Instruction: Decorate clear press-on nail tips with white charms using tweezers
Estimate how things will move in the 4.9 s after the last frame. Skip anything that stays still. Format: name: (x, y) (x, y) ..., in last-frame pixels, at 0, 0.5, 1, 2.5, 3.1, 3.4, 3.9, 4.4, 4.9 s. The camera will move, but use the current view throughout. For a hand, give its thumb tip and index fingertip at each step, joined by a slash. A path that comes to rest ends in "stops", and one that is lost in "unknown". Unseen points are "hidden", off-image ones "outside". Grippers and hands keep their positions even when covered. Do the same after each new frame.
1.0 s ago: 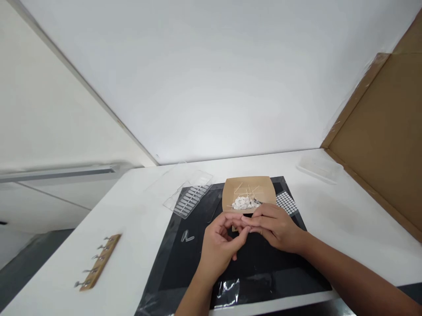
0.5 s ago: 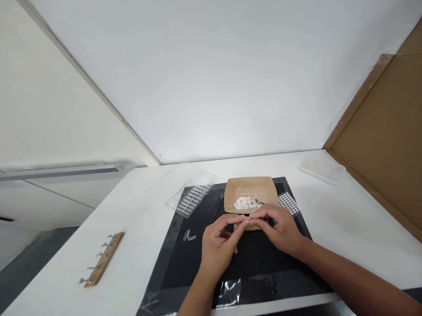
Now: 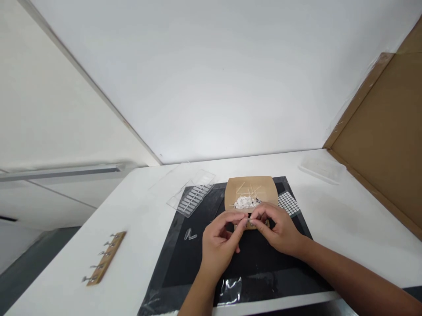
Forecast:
clear press-on nail tip: (249, 219) (250, 220) (251, 221) (243, 229) (248, 228) (257, 206) (256, 210) (256, 213) (255, 213)
left hand: (245, 221)/(246, 218) (245, 224)/(248, 221) (243, 227)/(251, 219) (240, 234)/(240, 228) (247, 228)/(246, 224) (258, 206)/(259, 204) (255, 210)/(257, 210) stops
right hand: (252, 221)/(252, 222) (252, 219)/(253, 222) (250, 221)/(252, 223) (252, 232)/(251, 234) (250, 235)/(252, 233) (258, 210)/(260, 207) (256, 215)/(255, 207) (252, 221)/(250, 207) (254, 219)/(252, 205)

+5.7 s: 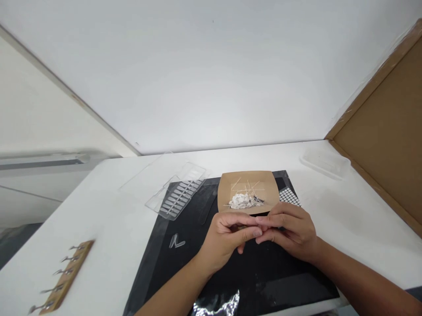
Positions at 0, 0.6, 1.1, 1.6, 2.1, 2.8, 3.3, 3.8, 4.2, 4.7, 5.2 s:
black nail file: (209, 207) (209, 207) (209, 207) (209, 207) (209, 207) (209, 207) (209, 207) (209, 207) (209, 207) (208, 203) (203, 175)
clear press-on nail tip: (260, 226) (261, 230) (261, 226) (259, 226) (260, 225) (260, 221) (258, 221) (257, 220) (261, 209) (268, 198) (272, 194)
left hand: (262, 229)/(263, 222) (262, 234)/(263, 229) (262, 226)/(263, 227) (262, 226)/(261, 230) (262, 224)/(258, 225) (260, 226)/(263, 221) (259, 225)/(259, 228) (256, 225)/(261, 228) (206, 195)/(206, 199) (207, 205)/(204, 210) (199, 189)/(197, 190)
right hand: (259, 238)/(254, 222) (257, 247)/(257, 227) (258, 239)/(260, 222) (257, 236)/(258, 223) (261, 235)/(257, 223) (264, 220)/(263, 221) (261, 221)/(263, 227) (260, 218)/(260, 221) (265, 209)/(264, 212) (271, 197)/(272, 203) (275, 194)/(275, 198)

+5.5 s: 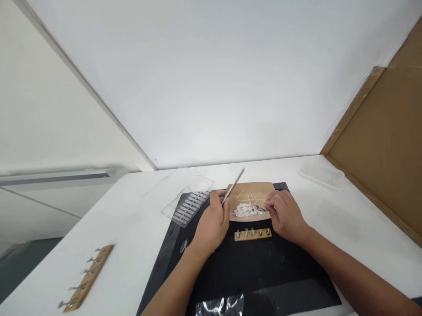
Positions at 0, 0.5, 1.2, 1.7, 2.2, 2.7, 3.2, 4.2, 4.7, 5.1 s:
black nail file: (230, 190) (244, 196) (241, 192) (239, 201) (240, 196) (240, 195) (239, 194) (238, 194) (239, 195) (240, 192)
clear press-on nail tip: (265, 205) (253, 188) (242, 196) (250, 189) (245, 195) (242, 199) (241, 197) (240, 197) (241, 195) (242, 191)
left hand: (227, 199)/(225, 193) (238, 204)/(241, 211) (236, 204)/(237, 209) (240, 208)/(239, 213) (238, 207)/(238, 218) stops
right hand: (268, 203)/(269, 210) (254, 187)/(255, 194) (246, 195)/(250, 202) (252, 188)/(254, 194) (247, 193)/(251, 202) (244, 196)/(249, 202) (243, 194)/(248, 201) (243, 193)/(248, 200) stops

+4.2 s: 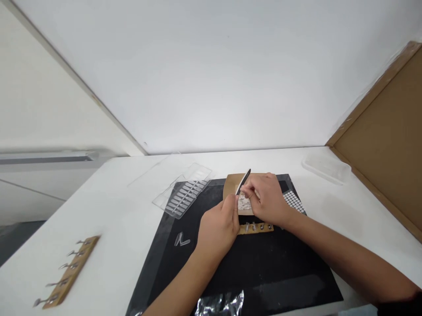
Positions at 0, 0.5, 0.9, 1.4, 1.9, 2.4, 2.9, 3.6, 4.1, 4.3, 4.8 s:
black nail file: (240, 186) (240, 187) (241, 183) (239, 181) (240, 182) (219, 179) (215, 192) (216, 211) stops
clear press-on nail tip: (241, 189) (242, 187) (243, 182) (241, 186) (240, 185) (249, 188) (261, 210) (264, 219) (266, 225) stops
left hand: (236, 199)/(236, 208) (236, 199)/(236, 209) (236, 199)/(236, 209) (234, 200)/(234, 207) (234, 199)/(235, 207) (216, 189)/(214, 198) (215, 195)/(208, 208) (261, 216)/(263, 217) (270, 222)/(264, 226) (269, 223)/(261, 228) (269, 221)/(260, 222)
right hand: (244, 184)/(250, 192) (244, 185)/(250, 193) (245, 182)/(251, 190) (243, 186)/(247, 194) (244, 183)/(250, 192) (252, 186)/(256, 195) (265, 207)/(271, 216) (267, 221)/(275, 233) (265, 223)/(274, 229) (263, 224)/(276, 223) (260, 221)/(270, 218)

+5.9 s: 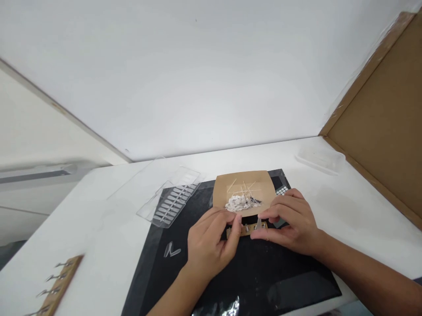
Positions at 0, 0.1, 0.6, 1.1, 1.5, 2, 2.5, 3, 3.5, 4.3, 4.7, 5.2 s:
left hand: (237, 217)/(240, 224) (237, 218)/(240, 224) (237, 217)/(238, 226) (240, 219)/(241, 229) (242, 221)/(245, 231) (241, 219)/(242, 230) (240, 219)/(240, 230) (239, 218)/(240, 229) (237, 217)/(239, 229) (234, 213)/(235, 225) (205, 229)/(208, 223) (199, 256)/(200, 252)
right hand: (253, 227)/(263, 219) (252, 228)/(264, 219) (248, 238)/(265, 224) (248, 237)/(263, 224) (248, 237)/(263, 226) (248, 238)/(264, 227) (249, 247)/(260, 226) (250, 233)/(263, 232) (252, 228)/(263, 233) (260, 220)/(258, 211) (265, 209)/(258, 206) (262, 212)/(255, 210)

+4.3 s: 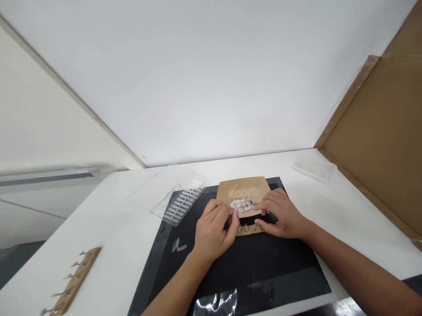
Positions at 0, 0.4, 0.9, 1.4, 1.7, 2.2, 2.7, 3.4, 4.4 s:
black nail file: hidden (207, 223) (207, 223) (207, 223) (207, 223) (211, 214) (214, 208) (205, 185) (249, 190)
clear press-on nail tip: hidden (204, 252) (205, 248) (224, 236) (259, 216) (260, 203) (263, 195) (259, 195) (256, 193)
left hand: (235, 211)/(236, 221) (211, 223)/(213, 219) (203, 250)/(204, 249) (221, 239)/(223, 241) (258, 218)/(261, 219) (230, 193)/(228, 188) (214, 211)/(209, 221) (201, 192)/(199, 199) (242, 202)/(242, 199)
right hand: (257, 219)/(256, 211) (262, 210)/(256, 206) (260, 213)/(254, 210) (256, 219)/(253, 218) (254, 222)/(252, 213) (262, 201)/(262, 205) (264, 196)/(263, 199) (263, 196)/(263, 200) (261, 194)/(259, 197)

